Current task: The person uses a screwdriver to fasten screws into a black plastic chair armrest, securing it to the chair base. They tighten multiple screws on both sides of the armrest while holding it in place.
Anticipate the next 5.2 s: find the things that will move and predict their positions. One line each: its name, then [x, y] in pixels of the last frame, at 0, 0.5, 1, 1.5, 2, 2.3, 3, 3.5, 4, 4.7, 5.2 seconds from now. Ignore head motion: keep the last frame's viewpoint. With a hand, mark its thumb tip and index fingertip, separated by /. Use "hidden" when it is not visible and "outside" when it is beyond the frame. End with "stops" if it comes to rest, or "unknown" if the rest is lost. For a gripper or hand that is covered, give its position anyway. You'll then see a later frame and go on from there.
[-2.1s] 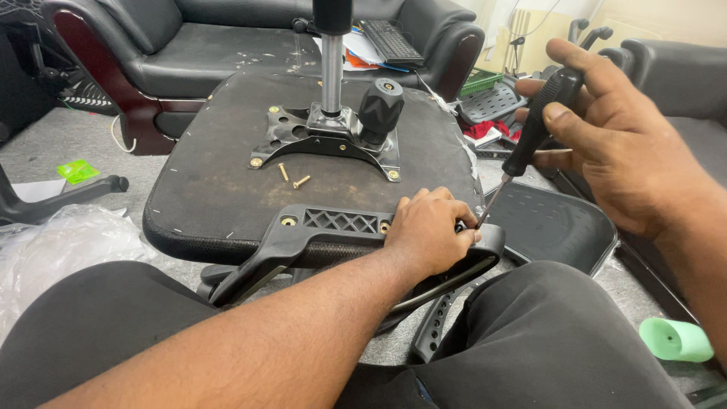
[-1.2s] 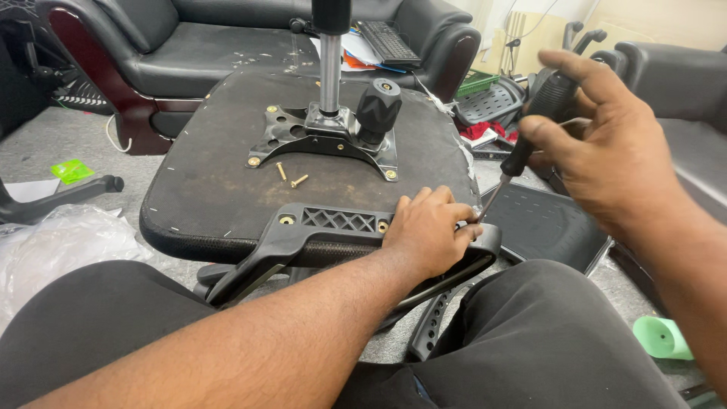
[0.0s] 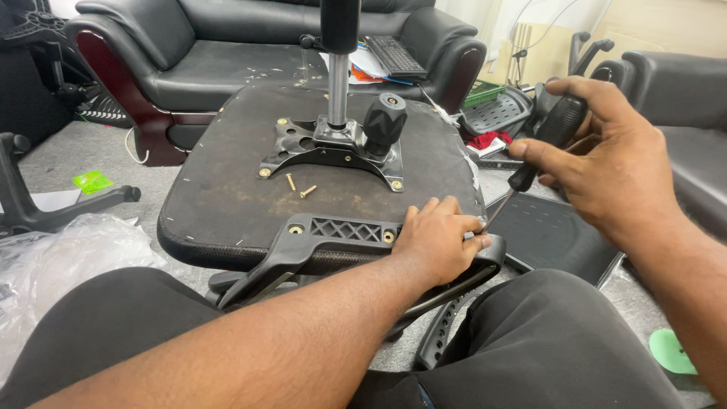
black-handled screwdriver: [536, 159] [527, 160] [530, 161] [517, 161] [523, 158] [524, 159] [524, 137] [324, 182] [332, 173] [380, 241] [388, 241]
black plastic armrest: [375, 235] [376, 235] [376, 237] [374, 238] [375, 235] [377, 236] [381, 251] [365, 246] [368, 246] [371, 253] [373, 250]
brass screw: [308, 191] [308, 191] [308, 191] [308, 191] [308, 191] [308, 191] [308, 191] [304, 200] hidden hidden [300, 235]
left hand: [487, 241]/[480, 230] [487, 240]/[478, 231] [482, 242]/[478, 229] [487, 243]/[477, 231] [484, 242]/[477, 229] [481, 241]/[479, 227] [432, 241]/[427, 219] [331, 279]/[314, 222] [329, 283]/[305, 217] [327, 278]/[309, 236] [306, 251]/[304, 228]
right hand: [529, 155]/[555, 99] [517, 144]/[540, 65] [517, 155]/[553, 79] [506, 155]/[536, 71] [504, 149]/[533, 71] [508, 151]/[532, 73] [508, 127]/[533, 58] [313, 203]/[306, 177] [321, 198]/[327, 191] [307, 235]/[313, 232] [304, 222]/[319, 219]

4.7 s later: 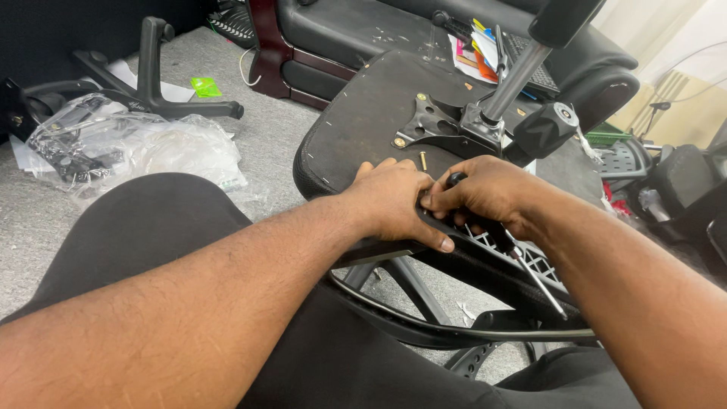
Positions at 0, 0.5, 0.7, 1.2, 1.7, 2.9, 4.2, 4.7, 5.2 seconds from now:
black-handled screwdriver: [505, 242] [517, 246] [516, 190] [515, 125] [514, 118] [490, 109] [488, 92] [476, 106] [475, 112]
upturned office chair seat with gas lift: [441, 157] [441, 157] [441, 157] [441, 157] [441, 157] [438, 156] [434, 139] [427, 144] [427, 144]
black plastic armrest: [494, 250] [499, 248] [500, 242] [499, 239] [497, 240] [497, 240] [487, 230] stops
left hand: [445, 256]/[427, 208] [430, 222]/[430, 199] [427, 215]/[431, 201] [426, 210]/[428, 195] [426, 210]/[429, 195] [437, 203]/[432, 196] [426, 190]/[438, 180] [427, 196]/[438, 178] [431, 194]/[439, 175]
right hand: [431, 207]/[435, 206] [438, 194]/[446, 196] [499, 147]/[483, 116] [532, 81]/[562, 40] [519, 81]/[550, 36] [494, 100]/[523, 36] [485, 68]/outside [489, 89]/[498, 13] [470, 84]/[499, 40]

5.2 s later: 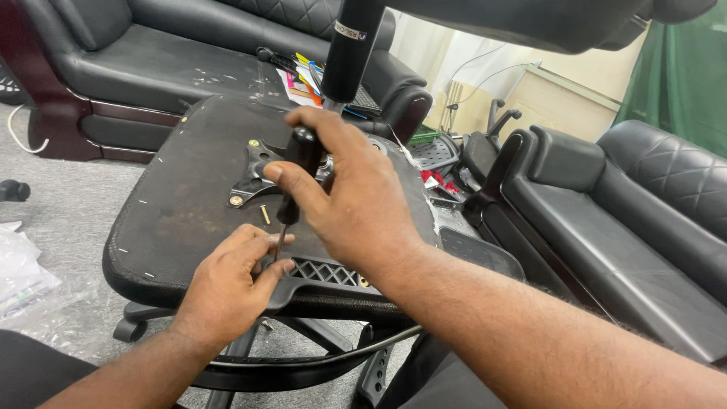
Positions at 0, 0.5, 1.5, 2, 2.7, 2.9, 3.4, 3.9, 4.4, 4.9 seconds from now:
black-handled screwdriver: [292, 195] [287, 195] [275, 199] [291, 193] [291, 198] [281, 205] [272, 208] [293, 200] [275, 206] [267, 205]
black plastic armrest: [348, 279] [348, 284] [344, 286] [344, 293] [347, 296] [345, 293] stops
brass screw: hidden hidden hidden hidden [267, 288] [255, 296] hidden hidden hidden hidden
right hand: [277, 173]/[295, 125] [292, 183]/[277, 110] [254, 171]/[257, 79] [282, 187]/[295, 124] [288, 186]/[296, 133] [279, 186]/[283, 94] [241, 170]/[248, 98] [297, 196]/[306, 138] [255, 169]/[252, 90] [247, 177]/[247, 88]

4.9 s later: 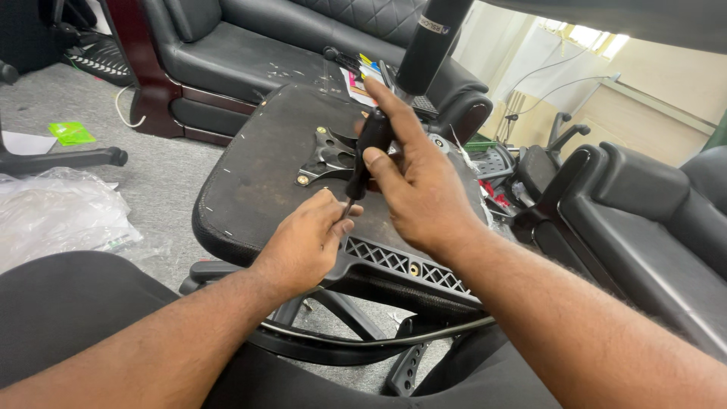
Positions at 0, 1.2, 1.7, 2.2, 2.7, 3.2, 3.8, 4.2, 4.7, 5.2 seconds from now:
black-handled screwdriver: [363, 168] [374, 174] [362, 170] [368, 170] [366, 176] [369, 177] [383, 160] [383, 160] [384, 172] [385, 171]
black plastic armrest: [400, 268] [402, 269] [400, 271] [397, 272] [400, 278] [399, 273] [413, 257] [411, 258] stops
brass screw: hidden hidden hidden hidden hidden [330, 255] [344, 238] stops
left hand: [349, 225]/[357, 216] [358, 225]/[358, 209] [359, 221]/[363, 204] [357, 223]/[340, 220] [375, 267]/[350, 215] [311, 290]/[317, 232] [343, 275]/[346, 197] [347, 279]/[350, 198] stops
right hand: [354, 141]/[363, 65] [370, 169]/[389, 125] [345, 143]/[355, 67] [368, 162]/[372, 103] [366, 160]/[366, 114] [372, 158]/[374, 114] [382, 146]/[393, 87] [383, 143]/[395, 83] [389, 158]/[406, 101] [385, 158]/[410, 118]

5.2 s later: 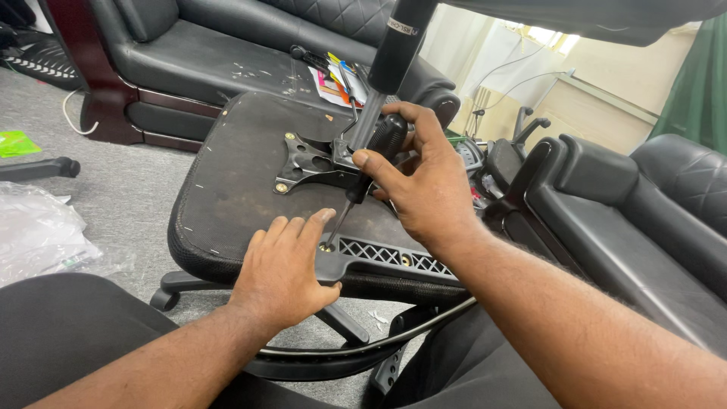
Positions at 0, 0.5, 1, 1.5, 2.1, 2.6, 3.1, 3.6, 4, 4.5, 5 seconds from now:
black-handled screwdriver: [366, 176] [375, 177] [428, 169] [452, 272] [454, 263] [458, 261] [437, 222] [517, 290] [511, 298] [508, 301] [493, 301]
upturned office chair seat with gas lift: [318, 193] [318, 193] [318, 193] [318, 193] [318, 193] [318, 193] [318, 193] [330, 204] [332, 203] [337, 198] [337, 206]
black plastic armrest: [391, 260] [392, 260] [390, 261] [381, 256] [377, 257] [374, 259] [383, 269] [390, 275] [388, 277] [388, 256] [381, 267]
brass screw: hidden hidden hidden hidden [308, 235] [298, 233] [188, 177] [168, 179] [151, 181] [145, 161] [137, 170]
left hand: [334, 289]/[327, 206] [336, 288]/[333, 215] [339, 293]/[327, 217] [339, 297]/[326, 217] [307, 241]/[298, 239] [284, 239]/[287, 222] [186, 200]/[183, 177] [161, 207]/[160, 205] [151, 189]/[162, 189] [150, 170]/[153, 167] [117, 179]/[130, 175]
right hand: [366, 163]/[388, 120] [369, 152]/[397, 112] [392, 175]/[413, 174] [367, 305]/[374, 240] [367, 303]/[371, 244] [369, 292]/[369, 241] [419, 239]/[427, 215] [462, 236]/[481, 263] [455, 254]/[458, 275] [450, 244]/[453, 262] [451, 241]/[449, 255]

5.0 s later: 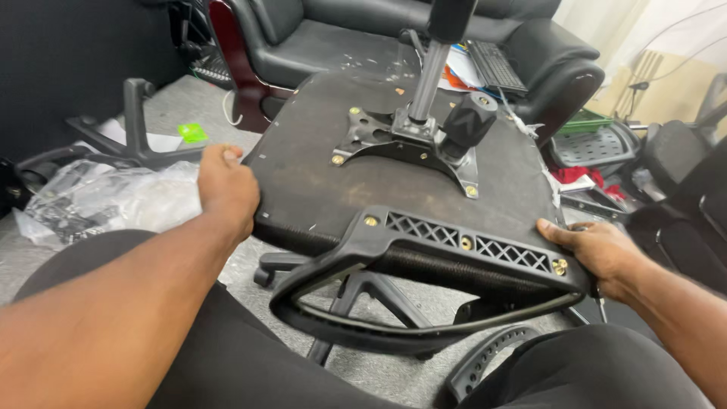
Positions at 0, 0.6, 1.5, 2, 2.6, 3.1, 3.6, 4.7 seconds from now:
black-handled screwdriver: [599, 298] [599, 297] [608, 311] [588, 248] [560, 161] [577, 178] [582, 182] [556, 168]
black plastic armrest: [451, 242] [442, 242] [446, 250] [444, 243] [448, 249] [450, 251] [458, 256] [450, 252]
brass screw: [242, 144] [233, 154] [243, 151] [329, 180] [460, 223] [485, 218] [474, 249] [462, 244]
left hand: [226, 150]/[236, 148] [237, 167]/[239, 162] [244, 159]/[247, 156] [303, 125]/[306, 121] [459, 231]/[465, 220] [482, 226]/[493, 206] [474, 252]/[479, 245] [460, 248]/[463, 242]
right hand: [543, 220]/[542, 239] [538, 224]/[538, 250] [539, 241]/[549, 256] [576, 179]/[608, 210] [550, 135]/[564, 126] [535, 185]/[543, 180] [538, 186]/[546, 179] [543, 156]/[537, 158]

